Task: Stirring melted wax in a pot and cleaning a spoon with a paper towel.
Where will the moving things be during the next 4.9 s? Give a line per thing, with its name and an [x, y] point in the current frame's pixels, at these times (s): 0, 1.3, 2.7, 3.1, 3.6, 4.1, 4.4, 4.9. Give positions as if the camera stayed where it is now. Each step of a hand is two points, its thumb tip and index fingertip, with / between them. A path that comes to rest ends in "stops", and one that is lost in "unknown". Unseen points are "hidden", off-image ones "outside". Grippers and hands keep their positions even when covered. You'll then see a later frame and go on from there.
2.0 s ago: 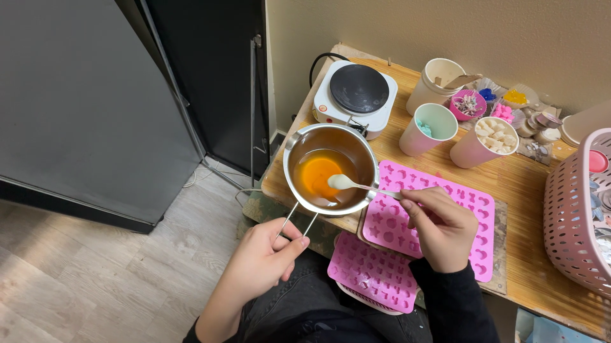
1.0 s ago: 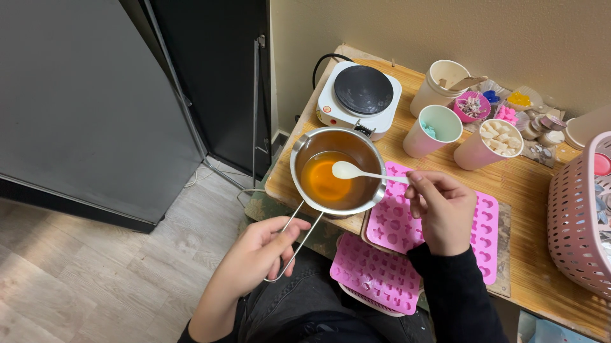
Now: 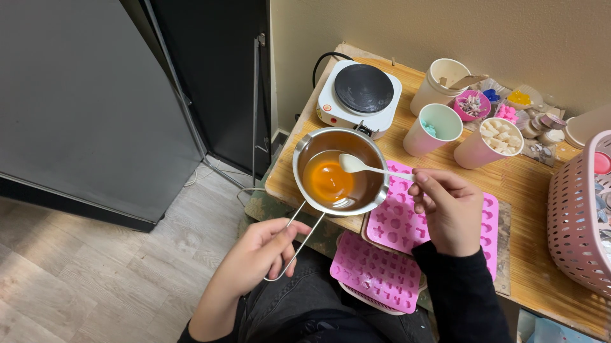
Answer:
white plastic spoon: [376, 170] [377, 179] [376, 175] [374, 176] [373, 179] [369, 183] [373, 182] [376, 181]
left hand: [293, 228]/[309, 235] [262, 208]/[264, 190] [263, 208]/[263, 190] [263, 207]/[263, 190] [262, 207]/[262, 189] [262, 207]/[262, 189] [262, 207]/[262, 189] [265, 203]/[265, 187]
right hand: [424, 178]/[417, 173] [428, 189]/[424, 183] [418, 196]/[417, 186] [413, 202]/[412, 189] [410, 204]/[411, 192] [407, 205]/[408, 194] [411, 202]/[410, 192] [418, 196]/[413, 189]

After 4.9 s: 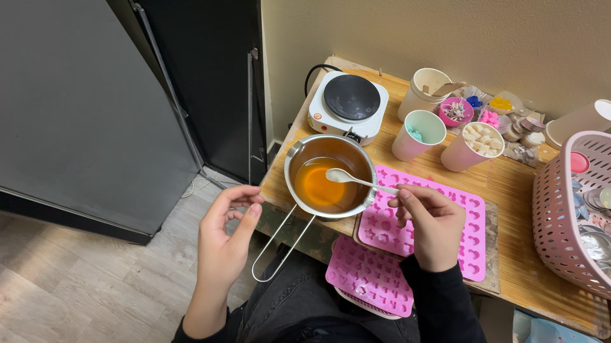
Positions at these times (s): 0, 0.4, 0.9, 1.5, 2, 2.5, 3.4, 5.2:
white plastic spoon: [365, 183] [368, 180] [364, 183] [376, 176] [382, 185] [421, 197] [413, 193] [419, 199]
left hand: [259, 206]/[258, 191] [266, 192]/[265, 178] [286, 241]/[278, 222] [391, 233]/[401, 214] [397, 205]/[410, 198] [428, 224]/[440, 229] [419, 215]/[433, 217] [420, 224]/[433, 224]
right hand: [405, 195]/[400, 189] [411, 191]/[406, 186] [401, 199]/[399, 190] [416, 195]/[414, 190] [416, 217]/[421, 205] outside outside unknown

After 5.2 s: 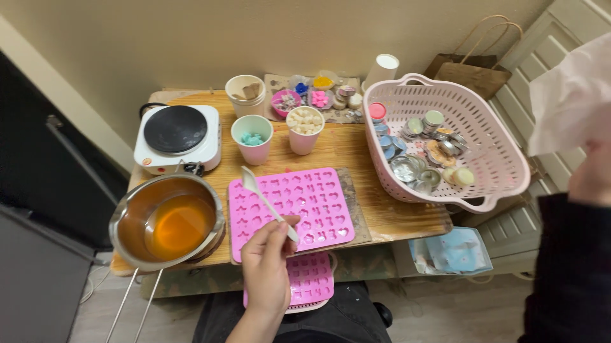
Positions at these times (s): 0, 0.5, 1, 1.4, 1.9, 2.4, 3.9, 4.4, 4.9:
white plastic spoon: [269, 205] [282, 222] [284, 231] [287, 232] [290, 234] [295, 236] hidden hidden [317, 257]
white paper towel: hidden [313, 188] [280, 198] [283, 199] [285, 203] [281, 211] [271, 215] [275, 215] [273, 229]
left hand: [279, 227]/[291, 221] [295, 249]/[305, 246] [293, 257]/[304, 254] [296, 258]/[308, 257] [297, 260]/[310, 260] [301, 262]/[313, 262] [305, 259]/[316, 255] [312, 258]/[319, 262] [320, 260]/[326, 252]

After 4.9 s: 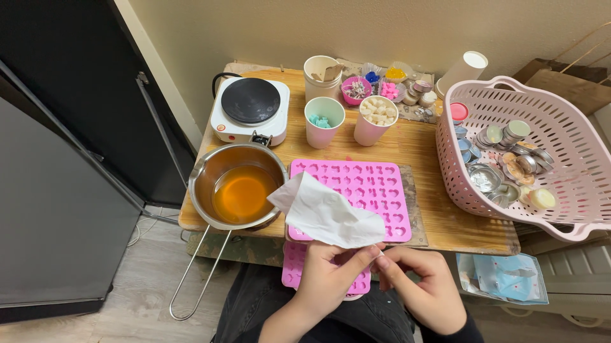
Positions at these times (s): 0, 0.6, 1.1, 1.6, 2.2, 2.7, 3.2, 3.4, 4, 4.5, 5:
white plastic spoon: [368, 248] [412, 244] [414, 251] [416, 258] hidden hidden [402, 258] [404, 263] [419, 276] [436, 244] [418, 237]
white paper towel: [327, 212] [381, 229] [390, 255] [380, 252] [386, 244] [386, 255] [375, 227] [370, 218] [350, 251] [326, 217] [343, 226]
left hand: [372, 252]/[379, 245] [339, 290]/[326, 279] [342, 257]/[328, 213] [345, 246]/[334, 228] [330, 245]/[333, 211] [327, 231]/[328, 225] [343, 227]/[322, 248] [335, 223]/[320, 245] [319, 220]/[325, 208] [309, 226]/[318, 199] [319, 241]/[330, 207]
right hand: [381, 264]/[378, 273] [440, 254]/[427, 249] [449, 266]/[442, 258] [447, 263]/[443, 253] [461, 261]/[446, 257] [461, 261]/[445, 262] [462, 266]/[449, 263] [458, 276]/[455, 264] [474, 286]/[469, 272] [494, 267]/[469, 264] [475, 259]/[455, 259]

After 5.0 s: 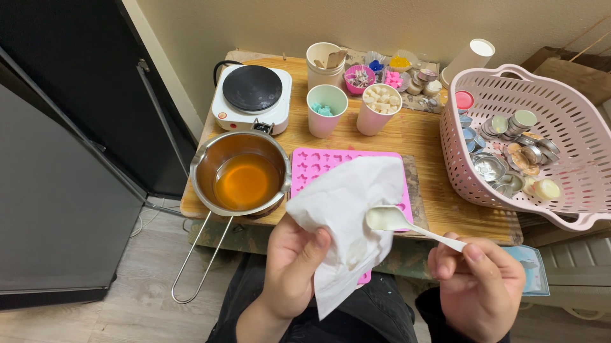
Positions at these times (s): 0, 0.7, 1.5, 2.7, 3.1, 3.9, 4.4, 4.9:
white plastic spoon: [420, 232] [419, 234] [435, 241] [428, 246] [407, 209] [409, 220] [427, 218] [397, 219]
white paper towel: [346, 219] [343, 223] [340, 224] [352, 221] [362, 191] [358, 192] [361, 204] [362, 207]
left hand: [321, 234]/[332, 200] [326, 243]/[331, 208] [310, 231]/[321, 196] [329, 241]/[320, 205] [335, 203]/[330, 183] [326, 196]/[329, 179] [327, 198]/[333, 175] [329, 202]/[333, 179]
right hand: [478, 254]/[457, 254] [474, 262]/[460, 259] [493, 276]/[482, 261] [499, 282]/[474, 277] [460, 243]/[450, 240] [461, 256]/[460, 242] [487, 259]/[479, 241] [430, 253]/[446, 249]

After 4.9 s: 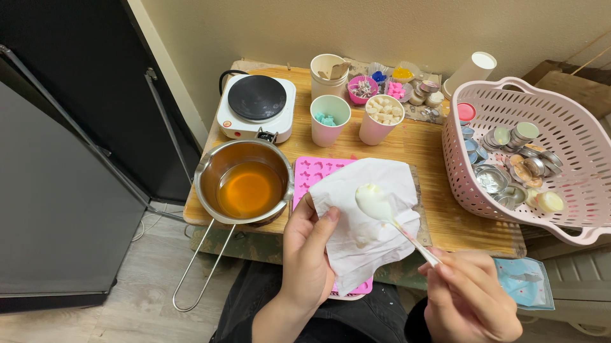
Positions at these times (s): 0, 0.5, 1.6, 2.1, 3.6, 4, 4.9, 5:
white plastic spoon: [401, 230] [436, 232] [413, 242] [412, 246] [405, 250] stops
white paper towel: [366, 217] [365, 210] [361, 236] [369, 229] [368, 237] [363, 236] stops
left hand: [333, 212]/[337, 188] [335, 216]/[334, 196] [328, 225]/[358, 217] [360, 230]/[359, 205] [359, 233]/[362, 218] [357, 233]/[357, 219] [355, 233]/[353, 220] [354, 232]/[353, 215]
right hand: [434, 265]/[449, 261] [482, 268]/[477, 260] [464, 267]/[461, 265] [459, 271]/[459, 271] [454, 275]/[453, 275] [456, 276]/[455, 274] [458, 276]/[456, 277] [458, 277]/[456, 280]

